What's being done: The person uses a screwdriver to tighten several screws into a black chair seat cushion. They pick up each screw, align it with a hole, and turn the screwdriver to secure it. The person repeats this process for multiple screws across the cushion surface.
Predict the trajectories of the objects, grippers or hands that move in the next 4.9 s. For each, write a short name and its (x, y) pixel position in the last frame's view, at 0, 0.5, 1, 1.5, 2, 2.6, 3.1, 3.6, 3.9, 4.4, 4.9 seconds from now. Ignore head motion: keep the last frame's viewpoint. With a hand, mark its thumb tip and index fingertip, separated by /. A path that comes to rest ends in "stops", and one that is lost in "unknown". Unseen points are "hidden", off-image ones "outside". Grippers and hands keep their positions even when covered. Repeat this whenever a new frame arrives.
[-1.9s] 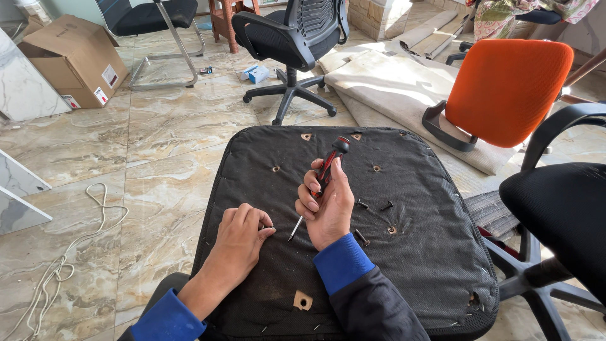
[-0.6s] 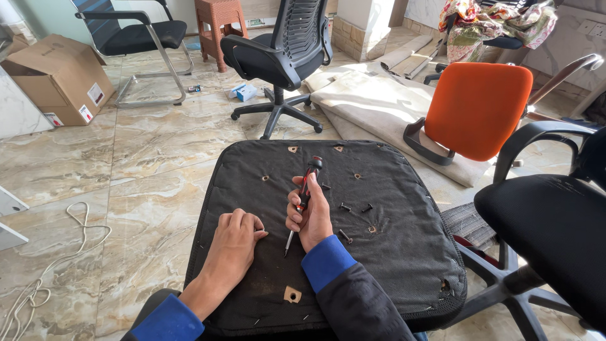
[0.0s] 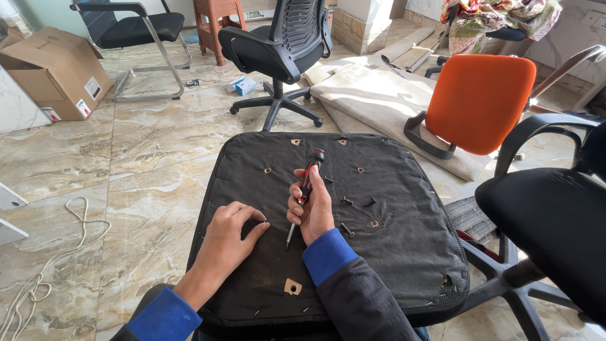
red and black screwdriver: (306, 189) (304, 190) (296, 175) (300, 174) (308, 211) (301, 229) (289, 239) (294, 222) (291, 193) (223, 182) (215, 184)
left hand: (267, 228)/(261, 217) (268, 225)/(258, 218) (257, 231)/(260, 209) (263, 229)/(262, 215) (263, 226)/(262, 214) (262, 226)/(263, 217) (261, 225)/(264, 216) (263, 226)/(265, 210) (273, 226)/(271, 199) (238, 188)/(232, 175) (232, 189)/(219, 172)
right hand: (317, 168)/(295, 174) (316, 170)/(294, 174) (307, 169)/(294, 150) (298, 172)/(293, 161) (319, 186)/(304, 189) (302, 238)/(296, 223) (290, 259)/(279, 227) (293, 234)/(288, 214) (277, 207)/(288, 183) (285, 205)/(288, 188) (281, 237)/(284, 219)

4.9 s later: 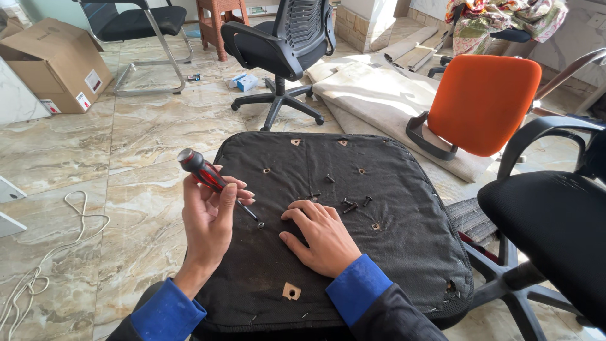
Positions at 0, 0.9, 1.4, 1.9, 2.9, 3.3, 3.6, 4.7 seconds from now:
red and black screwdriver: (216, 182) (224, 189) (236, 206) (244, 204) (285, 191) (290, 167) (283, 177) (274, 181)
black chair seat cushion: (328, 227) (325, 229) (329, 228) (340, 232) (342, 237) stops
small dark screw: (260, 224) (260, 224) (260, 224) (260, 224) (260, 224) (260, 224) (260, 224) (285, 211)
left hand: (234, 187)/(221, 170) (235, 181)/(230, 193) (243, 200)/(241, 203) (253, 202)/(253, 206) (292, 196)/(295, 197) (279, 207)/(284, 198) (284, 215)/(288, 209) (280, 218)/(282, 214)
right hand: (282, 237)/(286, 218) (397, 197)/(443, 194) (427, 214)/(453, 219) (447, 232)/(482, 240) (317, 193)/(318, 158) (297, 152)/(305, 123) (279, 161)/(284, 127) (283, 166)/(262, 147)

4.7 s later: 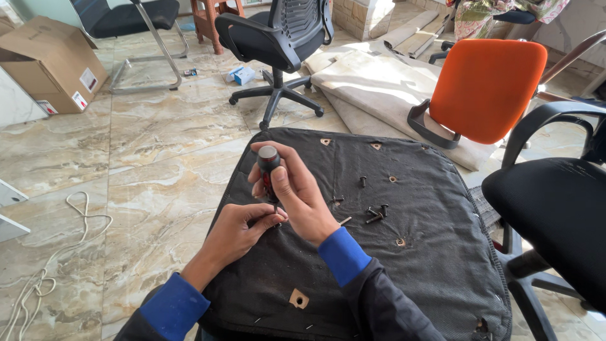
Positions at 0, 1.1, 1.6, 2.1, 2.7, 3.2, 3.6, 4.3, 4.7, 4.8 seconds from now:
red and black screwdriver: (271, 185) (276, 189) (276, 181) (281, 180) (271, 180) (284, 182) (282, 179) (283, 177) (288, 173) (284, 176)
left hand: (279, 219)/(281, 215) (278, 224)/(274, 218) (269, 229)/(270, 214) (269, 229)/(271, 219) (270, 229)/(273, 217) (269, 225)/(270, 202) (282, 251)/(277, 211) stops
right hand: (278, 169)/(256, 150) (296, 174)/(267, 177) (290, 177)/(272, 179) (300, 176)/(276, 175) (290, 175)/(263, 179) (305, 171)/(270, 177) (302, 170)/(270, 176) (297, 177)/(277, 182) (299, 175)/(277, 183) (299, 174)/(272, 182)

